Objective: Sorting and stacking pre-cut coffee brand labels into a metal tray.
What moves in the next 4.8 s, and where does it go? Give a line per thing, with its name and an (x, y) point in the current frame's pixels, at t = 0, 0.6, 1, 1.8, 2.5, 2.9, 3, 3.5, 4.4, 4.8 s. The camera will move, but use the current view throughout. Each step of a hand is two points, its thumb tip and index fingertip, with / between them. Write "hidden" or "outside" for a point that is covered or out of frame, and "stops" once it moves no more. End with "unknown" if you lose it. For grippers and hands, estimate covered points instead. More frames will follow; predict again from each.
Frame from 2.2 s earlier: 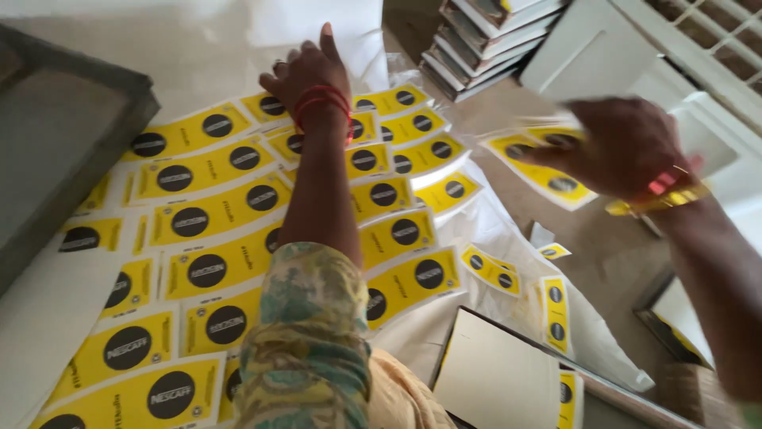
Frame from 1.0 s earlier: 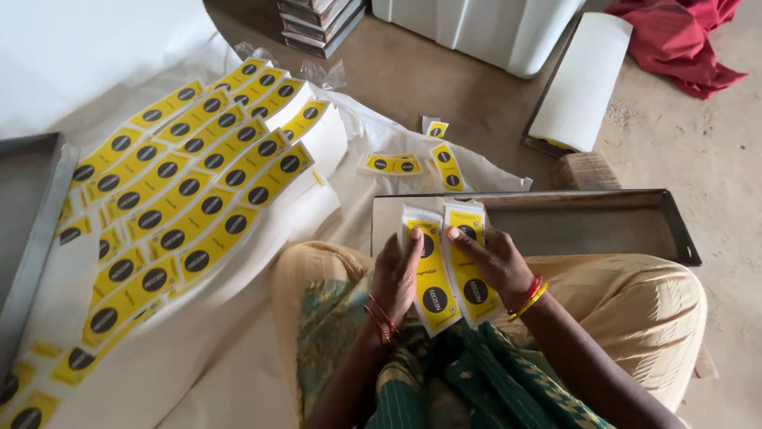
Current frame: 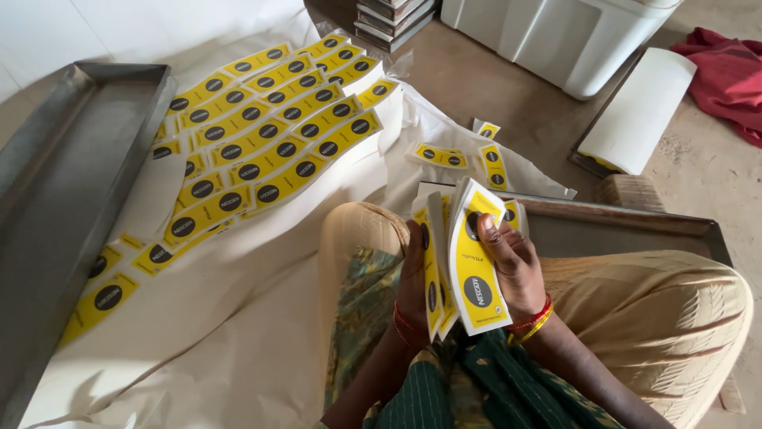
bundle of yellow Nescafe labels: (462, 260) (450, 233) (507, 222) (448, 193) (428, 149) stops
bundle of yellow Nescafe labels: (321, 46) (321, 46) (321, 46) (321, 46) (321, 46) (321, 46) (321, 46) (321, 46) (294, 45) (302, 45)
left hand: (410, 224)/(460, 216) (379, 205)/(404, 202) (379, 208)/(384, 217) (424, 189)/(420, 195) (429, 186)/(422, 186) (358, 71)/(350, 62) (314, 40)/(304, 34) (269, 50)/(260, 46) (258, 42)/(256, 50) (249, 34)/(253, 65)
right hand: (489, 222)/(465, 229) (511, 203)/(491, 196) (639, 181)/(622, 179) (468, 211)/(461, 205) (441, 150)/(453, 141) (392, 85)/(394, 70) (360, 75)/(360, 59) (297, 58)/(294, 53) (274, 39)/(303, 53) (285, 51)/(287, 49)

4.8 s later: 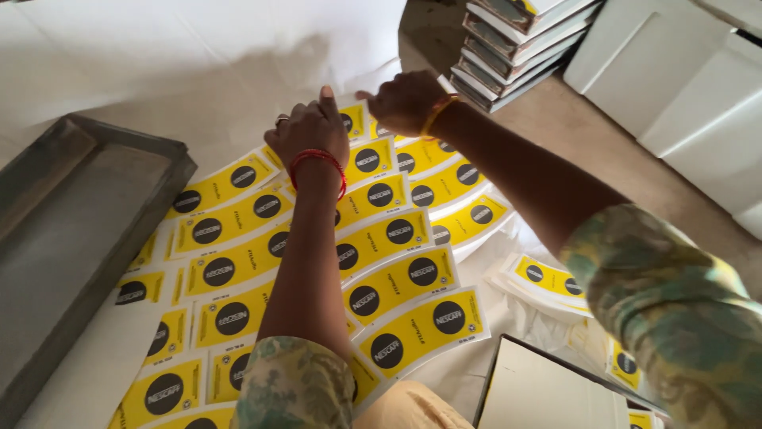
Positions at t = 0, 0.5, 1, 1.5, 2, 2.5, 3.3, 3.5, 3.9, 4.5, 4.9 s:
bundle of yellow Nescafe labels: (402, 113) (416, 103) (419, 107) (417, 103) (465, 66) (555, 254) (570, 266) stops
bundle of yellow Nescafe labels: hidden hidden hidden hidden (424, 143) (424, 143) (424, 143) (425, 146) (424, 133) (504, 142) (618, 208)
left hand: (329, 90)/(325, 125) (324, 81)/(323, 118) (333, 78)/(332, 119) (330, 82)/(331, 115) (334, 92)/(329, 115) (347, 71)/(341, 101) (343, 71)/(337, 113) (346, 74)/(339, 114) (348, 75)/(340, 117) (349, 68)/(339, 111) (582, 94)/(506, 81)
right hand: (375, 111)/(379, 104) (374, 114)/(379, 104) (385, 122)/(383, 115) (382, 118)/(382, 115) (453, 2)/(453, 33) (545, 229)/(530, 204) (399, 132)/(400, 129) (391, 123)/(407, 131) (396, 117)/(407, 121) (484, 88)/(496, 101) (615, 137)/(603, 182)

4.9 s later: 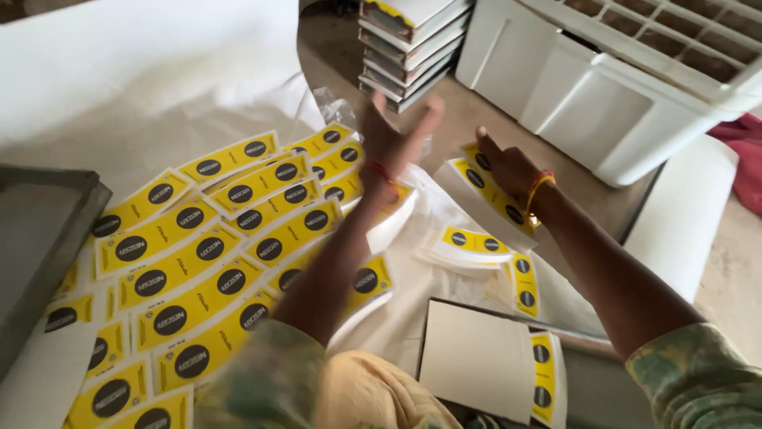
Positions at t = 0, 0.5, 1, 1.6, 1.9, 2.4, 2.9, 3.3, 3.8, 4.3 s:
bundle of yellow Nescafe labels: (491, 191) (541, 361) outside outside outside outside outside (566, 305) (535, 311) (535, 311)
left hand: (430, 106)/(381, 100) (543, 359)/(541, 345) outside outside outside outside/(528, 420) outside outside outside (349, 187)/(340, 163)
right hand: (479, 135)/(483, 172) (549, 378)/(558, 344) outside outside outside outside/(622, 427) outside/(574, 420) (601, 307)/(586, 299) (572, 302)/(581, 294) (381, 190)/(372, 171)

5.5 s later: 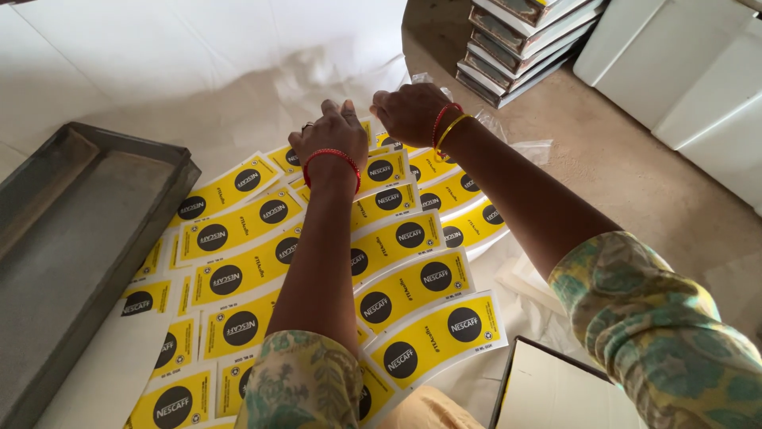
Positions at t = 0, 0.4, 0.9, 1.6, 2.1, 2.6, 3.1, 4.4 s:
bundle of yellow Nescafe labels: (399, 131) (403, 128) (429, 120) (431, 131) (432, 128) (435, 121) (522, 28) (585, 272)
left hand: (349, 106)/(340, 121) (349, 106)/(342, 125) (349, 98)/(348, 137) (344, 93)/(344, 133) (341, 123)/(341, 137) (346, 104)/(347, 129) (360, 120)/(356, 135) (345, 114)/(343, 126)
right hand: (376, 110)/(385, 111) (378, 117)/(389, 124) (392, 130)/(404, 133) (393, 140)/(394, 134) (393, 139)/(388, 142) (390, 150)/(394, 137) (446, 77)/(448, 67) (419, 153)/(416, 148)

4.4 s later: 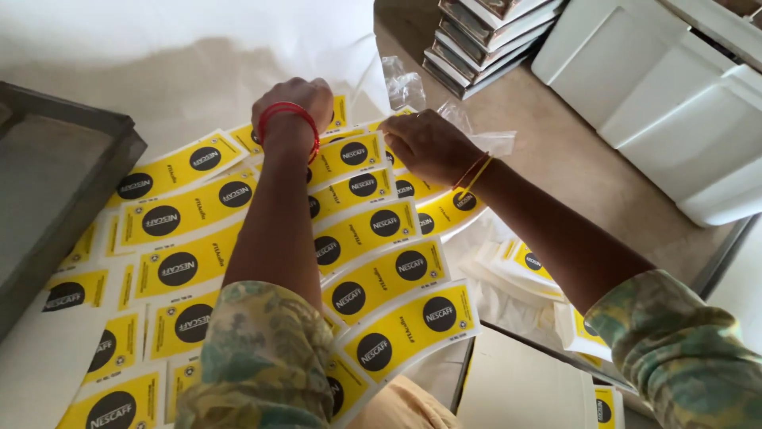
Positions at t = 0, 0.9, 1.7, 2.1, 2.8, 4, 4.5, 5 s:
bundle of yellow Nescafe labels: (411, 170) (432, 158) (418, 146) (420, 145) (464, 176) outside outside outside
left hand: (312, 93)/(308, 107) (312, 85)/(312, 110) (313, 100)/(313, 98) (310, 98)/(310, 96) (314, 94)/(315, 94) outside outside outside
right hand: (388, 140)/(384, 135) (391, 131)/(396, 128) (414, 172)/(396, 156) (423, 178)/(401, 158) (467, 180)/(483, 144) outside outside outside

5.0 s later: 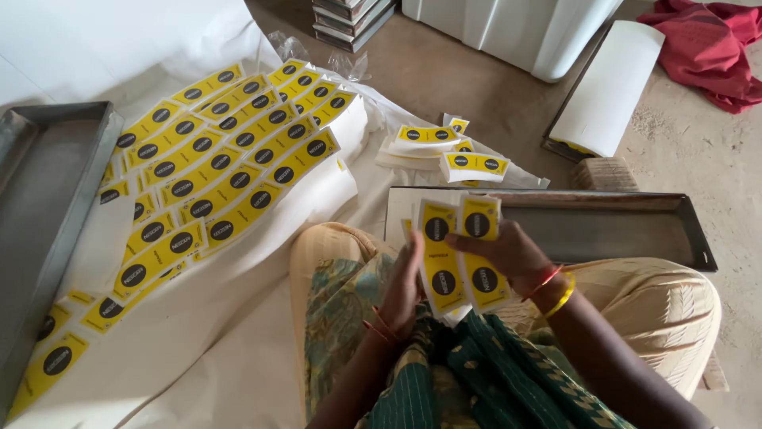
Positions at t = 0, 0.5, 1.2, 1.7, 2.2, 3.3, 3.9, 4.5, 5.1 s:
bundle of yellow Nescafe labels: (457, 256) (460, 266) (463, 246) (463, 241) (429, 245) (340, 285) (310, 287) (342, 289) (339, 276)
left hand: (418, 244)/(439, 247) (438, 258)/(439, 255) (413, 244)/(422, 241) (355, 254)/(360, 253) (422, 280)/(412, 234) (339, 304)/(322, 276) (330, 301)/(302, 279) (335, 294)/(323, 274) (344, 293)/(322, 270)
right hand: (452, 245)/(448, 233) (461, 242)/(465, 244) (506, 213)/(488, 213) (525, 217)/(518, 204) (431, 265)/(433, 189) (358, 299)/(323, 250) (325, 311)/(313, 252) (346, 303)/(335, 262) (351, 293)/(333, 261)

